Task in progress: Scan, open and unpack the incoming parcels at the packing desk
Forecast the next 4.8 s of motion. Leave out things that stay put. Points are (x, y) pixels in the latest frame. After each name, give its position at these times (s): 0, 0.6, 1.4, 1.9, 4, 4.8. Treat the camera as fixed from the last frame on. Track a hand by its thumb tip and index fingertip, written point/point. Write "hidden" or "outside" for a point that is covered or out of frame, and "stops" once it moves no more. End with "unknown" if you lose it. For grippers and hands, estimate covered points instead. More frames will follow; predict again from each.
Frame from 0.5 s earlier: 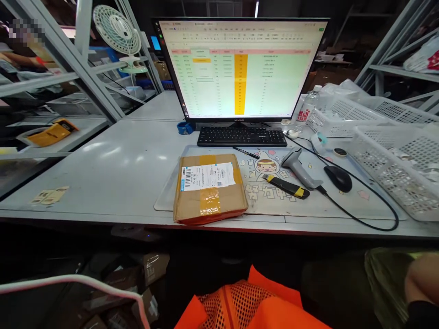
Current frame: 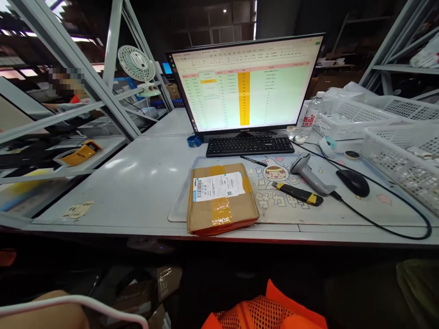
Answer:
yellow-taped cardboard parcel: (221, 197) (221, 197) (234, 192) (241, 190) (192, 182) (198, 189)
gray barcode scanner: (310, 175) (310, 175) (308, 156) (305, 159) hidden (312, 179)
black and yellow utility knife: (297, 193) (297, 193) (297, 193) (297, 193) (297, 193) (281, 190)

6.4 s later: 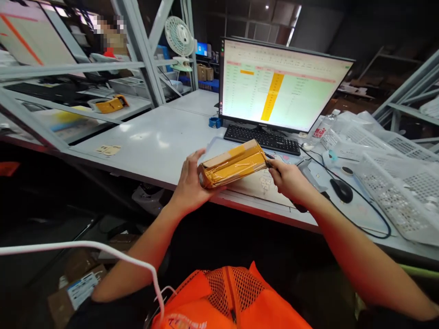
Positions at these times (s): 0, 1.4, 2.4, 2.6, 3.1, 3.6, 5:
yellow-taped cardboard parcel: (233, 164) (219, 170) (228, 169) (231, 163) (231, 164) (235, 168) (235, 162)
black and yellow utility knife: (287, 186) (280, 184) hidden hidden (274, 173) (275, 178) (275, 178)
left hand: (224, 186)/(203, 147) (213, 183)/(204, 168) (215, 180)/(206, 153) (215, 177)/(207, 147) (215, 172)/(211, 141) (241, 171)/(233, 141) (246, 185)/(237, 169)
right hand: (270, 169)/(264, 164) (261, 158)/(248, 152) (214, 154)/(209, 153) (281, 156)/(268, 150) (271, 169)/(270, 161) (231, 143)/(228, 146) (233, 127)/(238, 139)

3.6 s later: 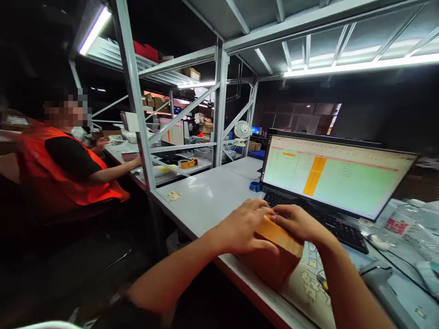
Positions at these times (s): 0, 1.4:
yellow-taped cardboard parcel: (271, 249) (272, 239)
left hand: (278, 255)/(272, 216) (282, 280)/(273, 251)
right hand: (269, 217)/(266, 218) (274, 200)/(277, 212)

